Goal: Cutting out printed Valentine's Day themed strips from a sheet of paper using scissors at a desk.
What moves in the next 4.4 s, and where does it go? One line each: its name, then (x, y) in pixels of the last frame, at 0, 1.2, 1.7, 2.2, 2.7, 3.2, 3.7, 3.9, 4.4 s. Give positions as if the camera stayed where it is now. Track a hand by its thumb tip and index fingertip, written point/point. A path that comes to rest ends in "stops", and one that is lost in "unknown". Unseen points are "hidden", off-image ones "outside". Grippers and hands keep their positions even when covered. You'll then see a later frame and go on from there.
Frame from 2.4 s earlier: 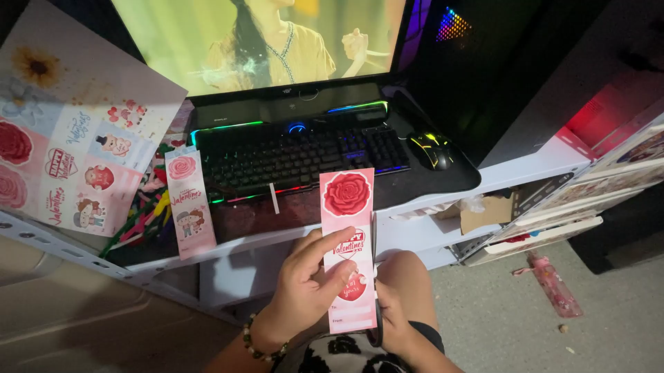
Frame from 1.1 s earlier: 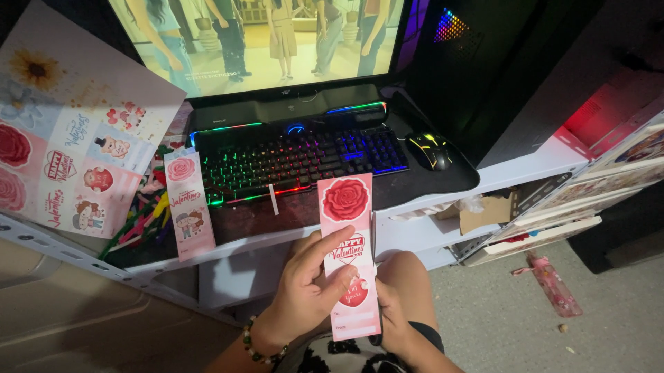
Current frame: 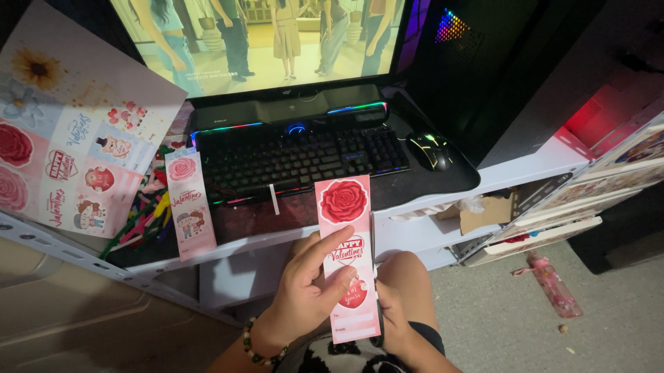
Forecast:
pink paper strip with red rose: (349, 258) (353, 259) (352, 262) (352, 262) (351, 264) (350, 265) (350, 267) stops
black and white scissors: (376, 288) (375, 274) (379, 279) (376, 274) (377, 283) stops

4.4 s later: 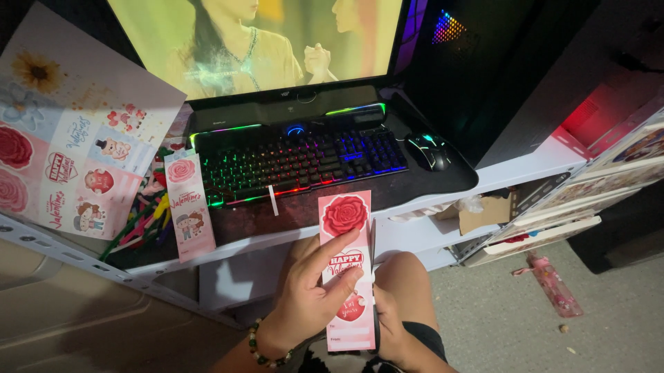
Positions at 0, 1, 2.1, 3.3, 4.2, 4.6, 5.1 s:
pink paper strip with red rose: (349, 270) (354, 278) (355, 283) (341, 253) (181, 197) (181, 206) (185, 208)
black and white scissors: (373, 285) (379, 276) (380, 270) (438, 196) (366, 204) (365, 209) (365, 211)
left hand: (359, 270)/(354, 233) (364, 279)/(364, 241) (364, 284)/(365, 246) (341, 264)/(304, 206) (192, 191)/(163, 169) (239, 243)/(190, 204) (207, 254)/(203, 225)
right hand: (351, 309)/(343, 299) (354, 302)/(345, 291) (360, 296)/(351, 280) (374, 214)/(391, 209) (347, 203)/(364, 204) (346, 207)/(358, 209) (350, 211)/(361, 212)

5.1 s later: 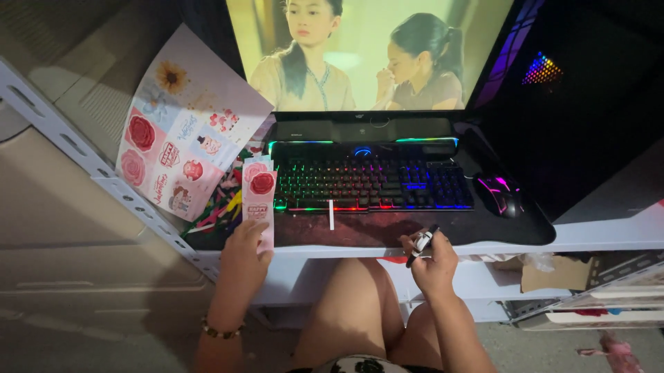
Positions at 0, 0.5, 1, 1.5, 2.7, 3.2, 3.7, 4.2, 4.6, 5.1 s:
pink paper strip with red rose: (258, 207) (258, 206) (260, 204) (259, 209) (274, 206) stops
black and white scissors: (422, 242) (421, 243) (421, 244) (419, 246) (425, 247) (471, 242) (514, 264) (493, 270) (422, 328) (408, 318)
printed Valentine's sheet: (189, 124) (189, 124) (189, 124) (189, 124) (258, 75) (359, 172) (418, 194) (433, 197) (424, 211) (422, 200)
left hand: (266, 252)/(267, 225) (294, 235)/(273, 204) (282, 222)/(246, 187) (272, 221)/(245, 190) (230, 63)/(221, 97) (328, 114)/(333, 82) (390, 157)/(388, 98) (383, 266)/(337, 214) (372, 261)/(365, 222) (377, 262)/(366, 223)
right hand: (407, 239)/(418, 243) (404, 237)/(416, 239) (402, 238)/(415, 238) (401, 241)/(413, 240) (411, 242)/(421, 243) (426, 249)/(427, 246) (445, 261)/(448, 245) (436, 267)/(438, 285) (413, 359)/(401, 345) (414, 351)/(398, 353)

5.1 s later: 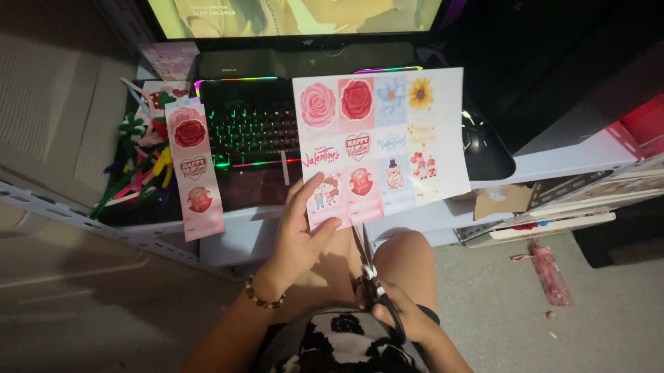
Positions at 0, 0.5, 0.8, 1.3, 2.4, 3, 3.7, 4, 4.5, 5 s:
black and white scissors: (370, 274) (362, 262) (364, 266) (362, 273) stops
printed Valentine's sheet: (382, 145) (363, 144) (358, 134) (363, 131) (361, 133) (357, 133) stops
left hand: (334, 219)/(319, 178) (335, 222)/(308, 178) (336, 230)/(306, 183) (342, 246)/(298, 199) (340, 242)/(297, 190) stops
right hand: (378, 308)/(361, 307) (377, 290)/(353, 308) (385, 303)/(354, 311) (388, 318)/(354, 313) (395, 316)/(356, 321) (393, 316)/(356, 322) (392, 317)/(359, 322) (390, 314)/(357, 319) (390, 315)/(363, 324) (389, 312)/(363, 321)

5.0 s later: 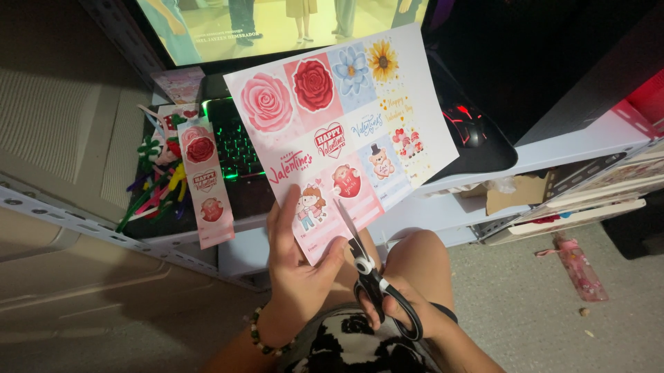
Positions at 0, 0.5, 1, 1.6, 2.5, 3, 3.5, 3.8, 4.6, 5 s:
printed Valentine's sheet: (347, 135) (346, 135) (354, 136) (353, 136) (353, 135) (353, 136) (344, 150) (340, 159) (349, 165) (351, 163)
left hand: (340, 239)/(294, 192) (339, 239)/(292, 193) (343, 242)/(299, 197) (343, 241)/(297, 196) (343, 240)/(297, 196) (342, 239)/(297, 196) (348, 244)/(305, 197) (346, 244)/(305, 197) (331, 225)/(312, 184) (332, 224)/(313, 183)
right hand: (391, 302)/(370, 314) (390, 302)/(374, 315) (395, 302)/(367, 319) (393, 302)/(370, 319) (388, 301)/(372, 317) (386, 302)/(372, 314) (388, 300)/(370, 310) (386, 299)/(372, 313) (378, 289)/(362, 307) (379, 289)/(365, 307)

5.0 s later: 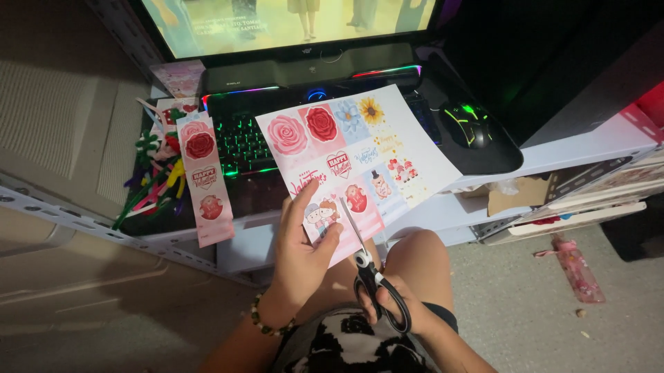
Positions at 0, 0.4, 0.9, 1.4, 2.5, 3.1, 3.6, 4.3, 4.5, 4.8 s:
black and white scissors: (364, 260) (366, 259) (368, 259) (365, 260) (371, 258) (374, 255) (374, 254) (376, 248) stops
printed Valentine's sheet: (356, 163) (358, 161) (369, 165) (367, 164) (379, 174) (391, 184) stops
left hand: (335, 224)/(317, 182) (337, 224)/(317, 184) (342, 230)/(326, 188) (341, 231)/(324, 188) (341, 223)/(324, 185) (351, 232)/(334, 192) stops
right hand: (382, 291)/(366, 308) (382, 291)/(368, 307) (386, 288)/(365, 305) (380, 289)/(367, 306) (364, 284)/(370, 309) (366, 285)/(363, 297) (365, 285)/(363, 304) (379, 277)/(361, 294) stops

